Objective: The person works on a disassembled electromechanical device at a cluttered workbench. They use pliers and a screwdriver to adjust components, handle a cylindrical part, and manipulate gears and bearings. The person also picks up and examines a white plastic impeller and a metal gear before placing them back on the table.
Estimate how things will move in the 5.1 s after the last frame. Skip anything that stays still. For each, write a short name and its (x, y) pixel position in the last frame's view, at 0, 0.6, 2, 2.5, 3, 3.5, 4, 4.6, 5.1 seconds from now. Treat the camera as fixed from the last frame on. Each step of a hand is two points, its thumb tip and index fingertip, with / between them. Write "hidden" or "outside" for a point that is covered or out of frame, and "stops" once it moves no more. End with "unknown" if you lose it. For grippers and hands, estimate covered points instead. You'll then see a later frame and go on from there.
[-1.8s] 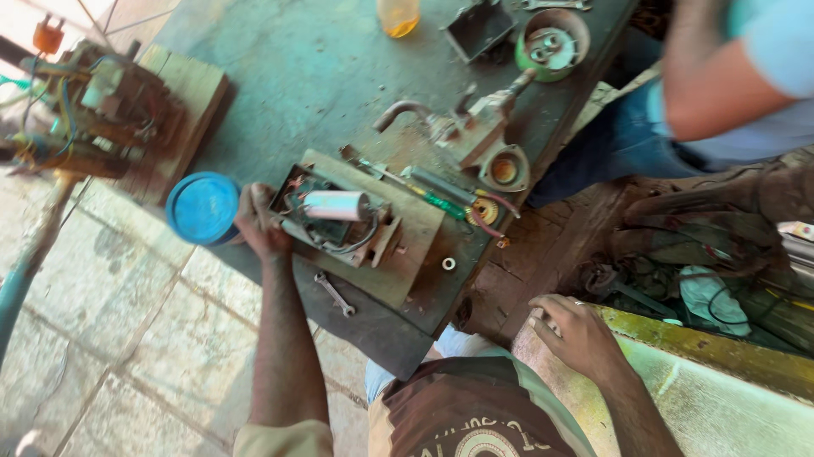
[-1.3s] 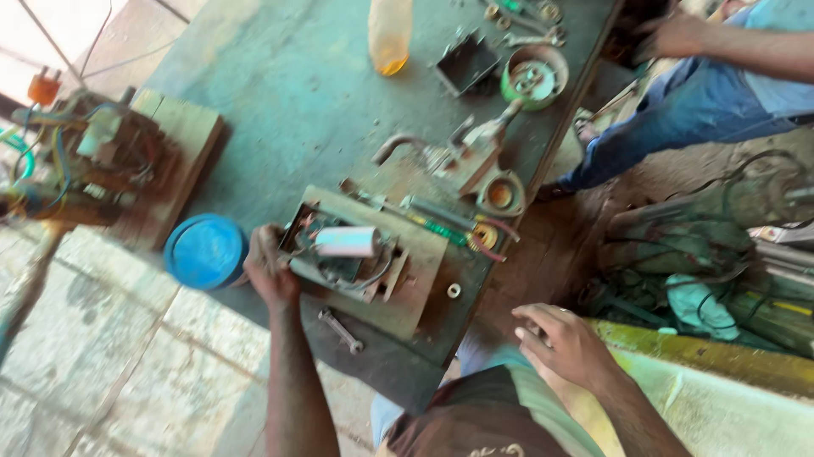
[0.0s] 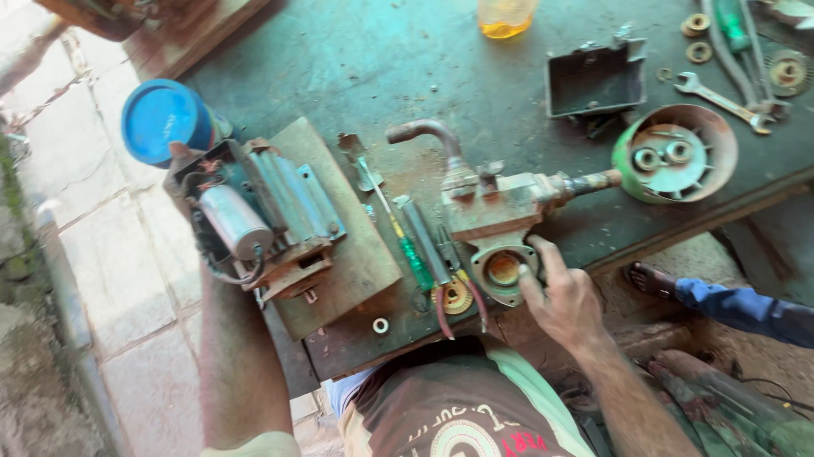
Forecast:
green metal fan cover: (674, 155) (674, 155) (674, 155) (601, 239) (585, 253) (578, 250) (536, 283) (468, 291) (467, 285)
white plastic fan impeller: (672, 157) (672, 157) (672, 157) (601, 238) (583, 249) (576, 245) (529, 276) (465, 284) (464, 282)
small steel ball bearing: (677, 152) (677, 152) (677, 152) (607, 228) (576, 276) (573, 274) (538, 311) (487, 305) (487, 304)
small steel ball bearing: (646, 159) (646, 159) (646, 159) (575, 238) (549, 268) (546, 267) (507, 313) (465, 321) (467, 320)
left hand: (164, 133)/(200, 153) (161, 138)/(201, 160) (171, 152)/(203, 158) (174, 176)/(197, 179) (169, 195)/(184, 195) (189, 206)/(196, 204) (271, 326)/(265, 322) (437, 317)/(444, 266) (438, 317)/(439, 264)
right hand: (528, 268)/(533, 240) (525, 227)/(538, 200) (638, 213)/(676, 190) (583, 282)/(600, 277) (592, 300)/(594, 290) (579, 299)/(591, 289) (554, 331)/(563, 325) (521, 342)/(525, 312) (486, 319)/(490, 291)

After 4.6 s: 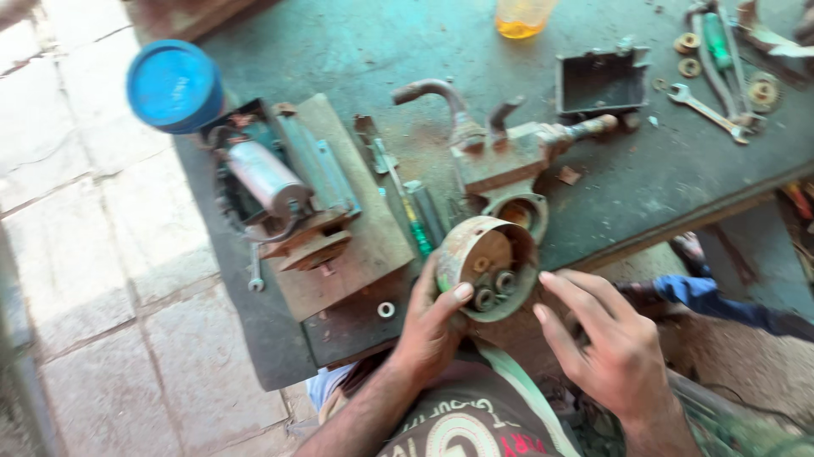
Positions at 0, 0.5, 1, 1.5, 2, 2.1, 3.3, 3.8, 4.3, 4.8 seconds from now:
green metal fan cover: (487, 269) (479, 267) (487, 271) (498, 277) (493, 283) (493, 284) (462, 311) (461, 314) (461, 315) (458, 322)
white plastic fan impeller: (483, 263) (476, 264) (487, 270) (497, 276) (489, 277) (489, 278) (460, 307) (458, 312) (455, 322) (458, 330)
small steel ball bearing: (505, 283) (500, 286) (494, 298) (498, 311) (585, 215) (576, 211) stops
small steel ball bearing: (483, 298) (483, 299) hidden hidden hidden hidden (613, 195) stops
left hand: (463, 289)/(463, 245) (460, 291)/(456, 245) (471, 296)/(465, 250) (477, 305)/(473, 254) (467, 303)/(466, 258) (466, 304)/(465, 259) (429, 317)/(439, 284) (429, 317)/(442, 285) (427, 318)/(444, 289) (417, 323)/(440, 292)
right hand: (546, 314)/(552, 283) (503, 297)/(508, 270) (491, 322)/(499, 282) (499, 329)/(515, 295) (591, 216)/(595, 208) (588, 211)/(592, 204) (469, 327)/(480, 276) (475, 328)/(470, 277) (478, 325)/(483, 309) (477, 354)/(484, 336)

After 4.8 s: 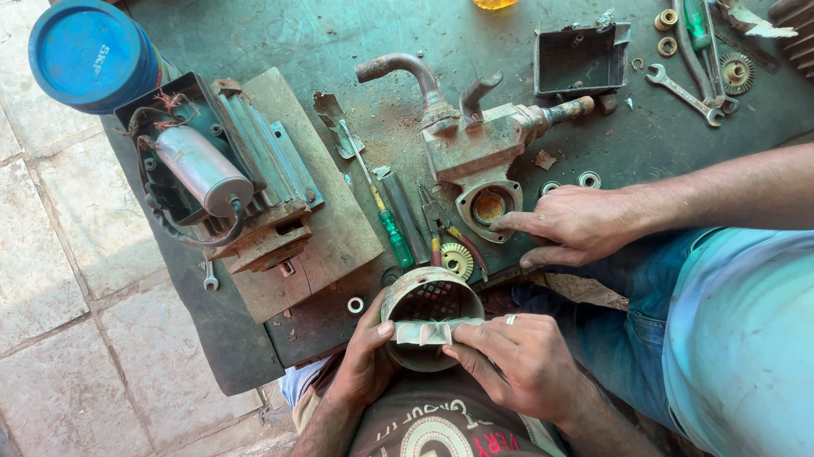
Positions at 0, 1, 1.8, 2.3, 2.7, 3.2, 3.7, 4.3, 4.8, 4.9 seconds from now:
green metal fan cover: (431, 319) (357, 351) (371, 341) (371, 343) (378, 343) (367, 338) (329, 355) (374, 326) (396, 316) (404, 314)
white plastic fan impeller: (430, 333) (376, 395) (414, 352) (469, 305) (609, 186) (601, 157) stops
left hand: (387, 323)/(412, 286) (307, 368)/(339, 319) (321, 353)/(349, 306) (319, 355)/(347, 307) (326, 354)/(353, 307) (317, 356)/(346, 301) (278, 383)/(304, 326) (327, 348)/(342, 297) (355, 326)/(367, 287) (363, 325)/(373, 286)
right hand: (451, 356)/(457, 338) (417, 424)/(407, 395) (451, 369)/(465, 361) (518, 311)/(515, 309) (641, 206)/(634, 217) (493, 226)/(534, 186) (447, 224)/(501, 168) (470, 252)/(486, 219) (551, 252)/(558, 245) (554, 238)/(560, 224)

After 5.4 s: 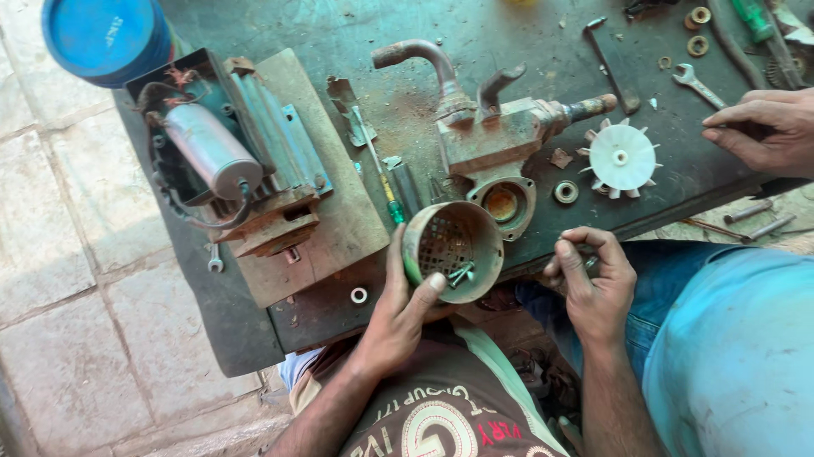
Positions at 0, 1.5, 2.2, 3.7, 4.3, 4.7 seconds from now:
green metal fan cover: (452, 251) (427, 238) stops
left hand: (434, 280)/(399, 222) (231, 321)/(230, 318) stops
right hand: (561, 245)/(566, 237) (287, 257)/(275, 246) (287, 262)/(271, 247) (295, 255)/(307, 252) (287, 256)/(295, 252) (301, 255)/(305, 249)

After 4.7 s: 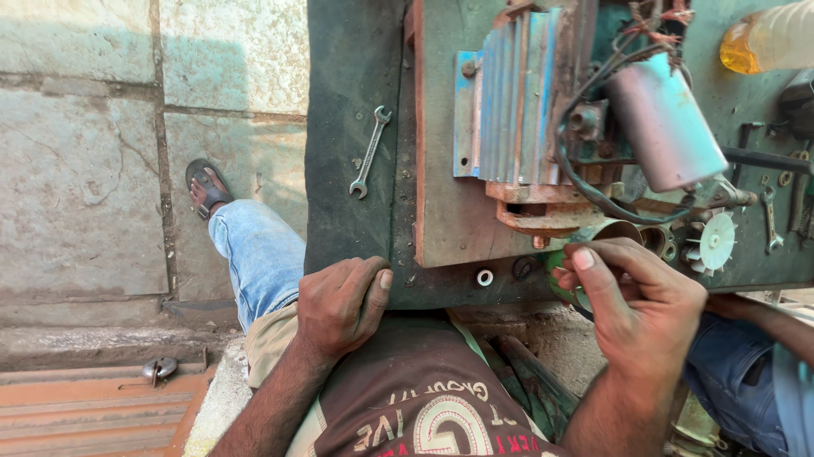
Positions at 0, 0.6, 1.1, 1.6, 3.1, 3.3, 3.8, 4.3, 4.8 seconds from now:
dark flat steel bar tool: (744, 140) (744, 140) (744, 140) (749, 153) (704, 296) (725, 303) (688, 287) (668, 280) (695, 308)
left hand: (386, 271)/(383, 266) (384, 261)/(385, 257) (370, 253)/(369, 249) (347, 230)/(344, 226) (393, 262)/(385, 256) stops
right hand: (578, 252)/(575, 244) (676, 306)/(675, 328) (794, 202)/(808, 203) (743, 174)/(753, 172) (692, 302)/(790, 290) (695, 299)/(801, 293) (669, 288)/(774, 282) (659, 285)/(753, 283) (692, 314)/(762, 318)

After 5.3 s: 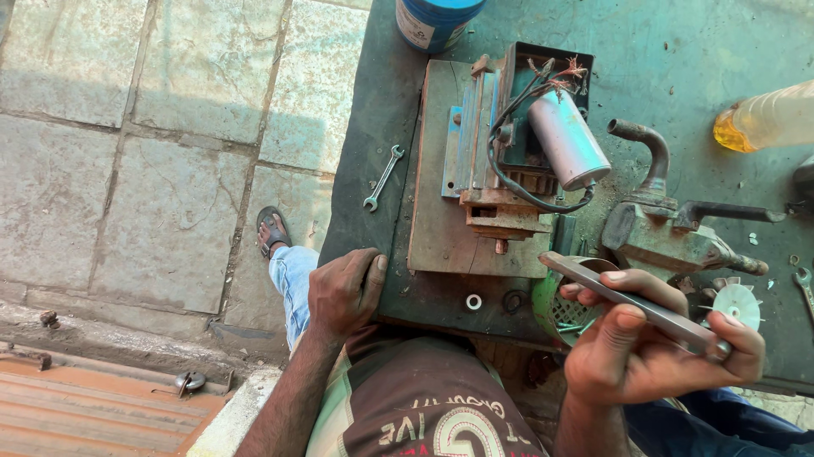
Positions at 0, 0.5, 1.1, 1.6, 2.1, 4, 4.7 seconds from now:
dark flat steel bar tool: (632, 303) (644, 298) (645, 320) (578, 261) (565, 242) hidden (587, 265)
right hand: (611, 298)/(684, 304) (614, 294)/(687, 290) (614, 305)/(674, 302) (594, 252)/(628, 227) (583, 232)/(611, 208) unknown

